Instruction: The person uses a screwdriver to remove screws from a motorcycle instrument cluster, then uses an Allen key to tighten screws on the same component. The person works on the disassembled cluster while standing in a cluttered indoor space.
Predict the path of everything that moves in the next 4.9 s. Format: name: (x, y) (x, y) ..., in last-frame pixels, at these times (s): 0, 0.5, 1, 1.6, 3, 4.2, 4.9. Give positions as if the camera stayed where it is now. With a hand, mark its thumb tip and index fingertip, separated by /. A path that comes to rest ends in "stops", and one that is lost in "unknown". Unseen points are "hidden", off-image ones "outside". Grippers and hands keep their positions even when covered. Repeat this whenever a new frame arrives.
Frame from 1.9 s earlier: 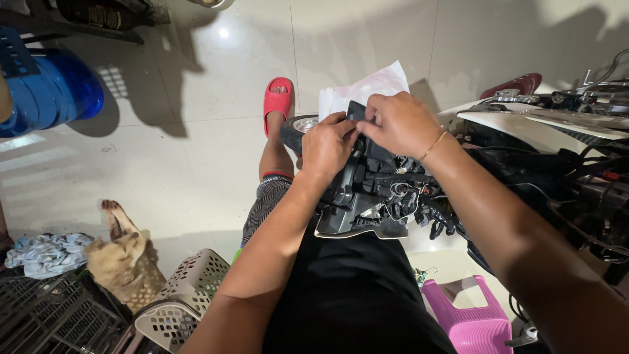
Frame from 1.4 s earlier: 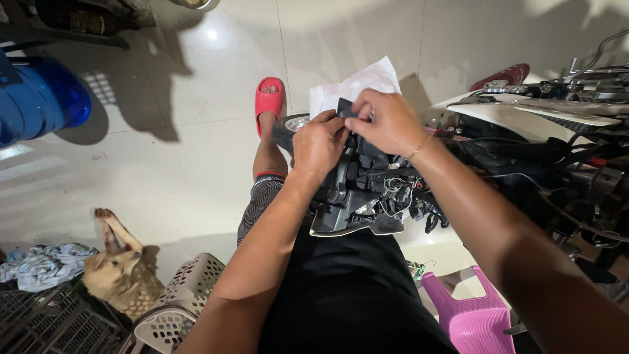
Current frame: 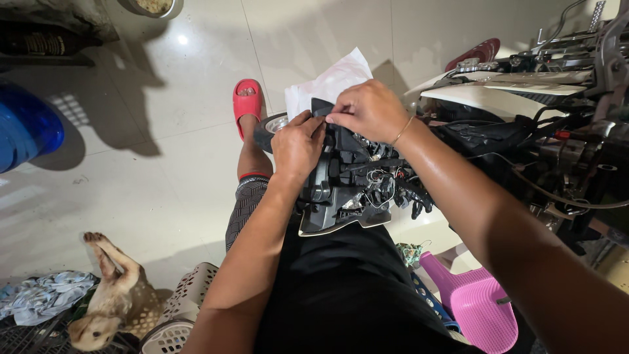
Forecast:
small silver wrench: (330, 115) (329, 121) hidden hidden (328, 126) (352, 107) (350, 116)
left hand: (323, 128)/(321, 118) (323, 126)/(322, 116) (325, 128)/(322, 121) (325, 131)/(320, 123) (329, 137)/(313, 113) (336, 147)/(309, 105) (335, 147)/(310, 101)
right hand: (329, 119)/(341, 116) (331, 133)/(327, 122) (334, 138)/(330, 125) (314, 117)/(333, 125) (327, 117)/(334, 129) (342, 116)/(342, 113) (336, 121)/(344, 120)

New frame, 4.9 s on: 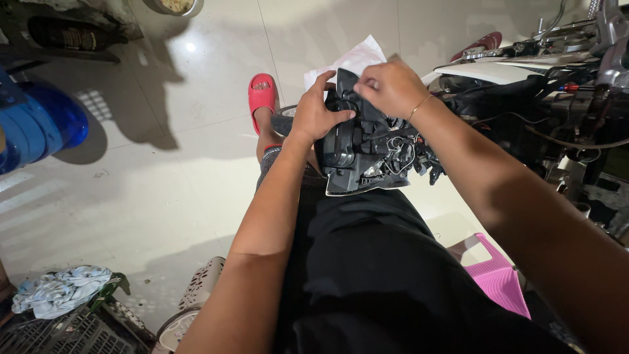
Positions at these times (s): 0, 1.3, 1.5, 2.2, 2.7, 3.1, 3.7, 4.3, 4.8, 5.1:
small silver wrench: (371, 85) (395, 125) (396, 131) (362, 145) (379, 156) (370, 121) (359, 136) (355, 135) (349, 136) (344, 133)
left hand: (354, 116)/(332, 70) (333, 108)/(344, 97) (342, 126)/(361, 114) (332, 141)/(341, 139) (344, 148)/(350, 141) (342, 135)/(353, 125) (347, 144)/(349, 135) (326, 140)/(319, 137) (340, 147)/(336, 154) (341, 147)/(339, 153)
right hand: (357, 88)/(365, 89) (405, 134)/(405, 134) (411, 140)/(405, 142) (384, 156)/(376, 160) (383, 161)/(387, 161) (379, 123)/(379, 122) (363, 132)/(364, 134) (361, 136)/(361, 137) (360, 141)/(355, 139) (355, 139)/(359, 138)

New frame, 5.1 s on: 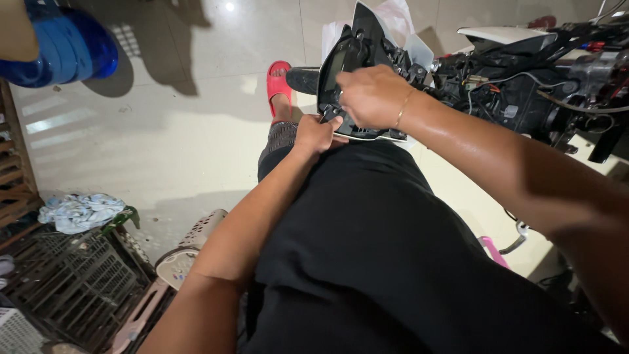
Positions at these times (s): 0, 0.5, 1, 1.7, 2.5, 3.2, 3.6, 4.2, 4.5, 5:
small silver wrench: (340, 101) (351, 99) (339, 96) (343, 92) (342, 90) (340, 82) (343, 89) (337, 85) (348, 88) (336, 77)
left hand: (340, 117)/(339, 124) (341, 117)/(342, 117) (342, 114)/(345, 117) (338, 106)/(331, 91) (333, 105)/(332, 86) (338, 103)/(329, 89) (338, 102)/(327, 82) (339, 102)/(329, 94) stops
right hand: (351, 109)/(356, 108) (353, 101)/(353, 106) (352, 95)/(344, 91) (350, 84)/(347, 85) (351, 89)/(342, 85) (343, 75)/(343, 75) (349, 95)/(352, 96) (342, 83)/(350, 86) (358, 75)/(351, 69) (341, 79)/(333, 66)

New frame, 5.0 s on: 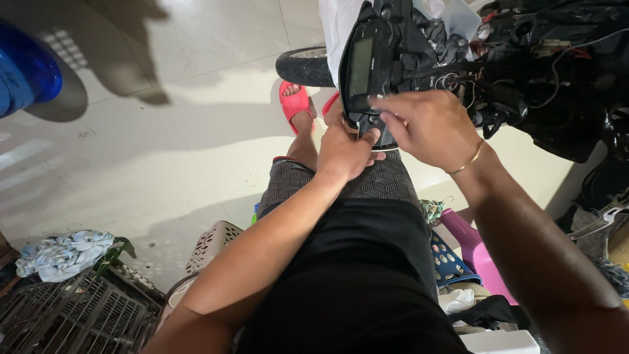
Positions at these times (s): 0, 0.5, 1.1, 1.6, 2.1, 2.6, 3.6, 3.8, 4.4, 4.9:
small silver wrench: (377, 112) (381, 116) (380, 118) (377, 108) (383, 117) (379, 127) (383, 119) (379, 124) (383, 117) (395, 130)
left hand: (375, 129)/(358, 119) (369, 133)/(357, 118) (373, 135)/(361, 119) (373, 136)/(366, 103) (375, 131)/(375, 125) (376, 137)/(368, 116) (375, 129)/(374, 118) (374, 129)/(372, 118) (371, 134)/(374, 118) (379, 132)/(376, 125)
right hand: (383, 113)/(373, 100) (394, 113)/(377, 118) (388, 116)/(376, 122) (373, 119)/(381, 117) (375, 136)/(384, 105) (378, 120)/(375, 124) (385, 96)/(383, 104) (394, 115)/(394, 112) (386, 116)/(394, 131) (391, 129)/(380, 121)

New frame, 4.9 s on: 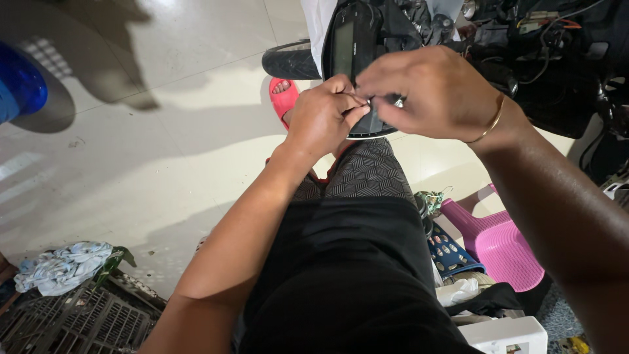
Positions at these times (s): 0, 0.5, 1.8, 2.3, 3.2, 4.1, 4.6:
small silver wrench: (381, 101) (366, 103) (368, 98) (401, 129) (415, 179) (376, 104) (375, 84)
left hand: (368, 111)/(365, 104) (367, 114)/(361, 94) (352, 116)/(359, 101) (349, 122)/(363, 111) (403, 46)/(395, 45) outside outside
right hand: (377, 101)/(365, 93) (373, 111)/(359, 103) (386, 97)/(375, 93) (405, 126)/(400, 121) (420, 185)/(415, 180) (385, 103)/(379, 104) (384, 82)/(377, 83)

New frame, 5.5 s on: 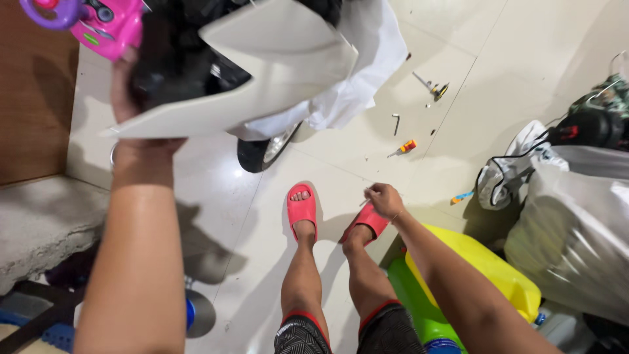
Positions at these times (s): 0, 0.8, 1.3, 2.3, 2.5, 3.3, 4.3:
small silver wrench: (368, 200) (379, 96) (392, 113) (414, 142) (401, 160) hidden hidden
small Allen key: hidden hidden hidden hidden (337, 207) (398, 127) (369, 234)
black motorcycle instrument cluster: (162, 64) (232, 115) (256, 138) (292, 151) stops
red and yellow screwdriver: (405, 148) (405, 148) (405, 148) (405, 148) (405, 148) (405, 148) (412, 276)
left hand: (124, 52)/(164, 24) (241, 113)/(214, 82) (287, 147)/(210, 115) (235, 166)/(256, 158) (328, 182)/(335, 186) (409, 129)/(397, 126) (384, 245)/(379, 242)
right hand: (366, 189)/(367, 194) (400, 95)/(393, 100) (385, 108)/(392, 89) (429, 143)/(419, 142) (405, 160)/(400, 161) (436, 93)/(439, 86) (390, 279)/(388, 268)

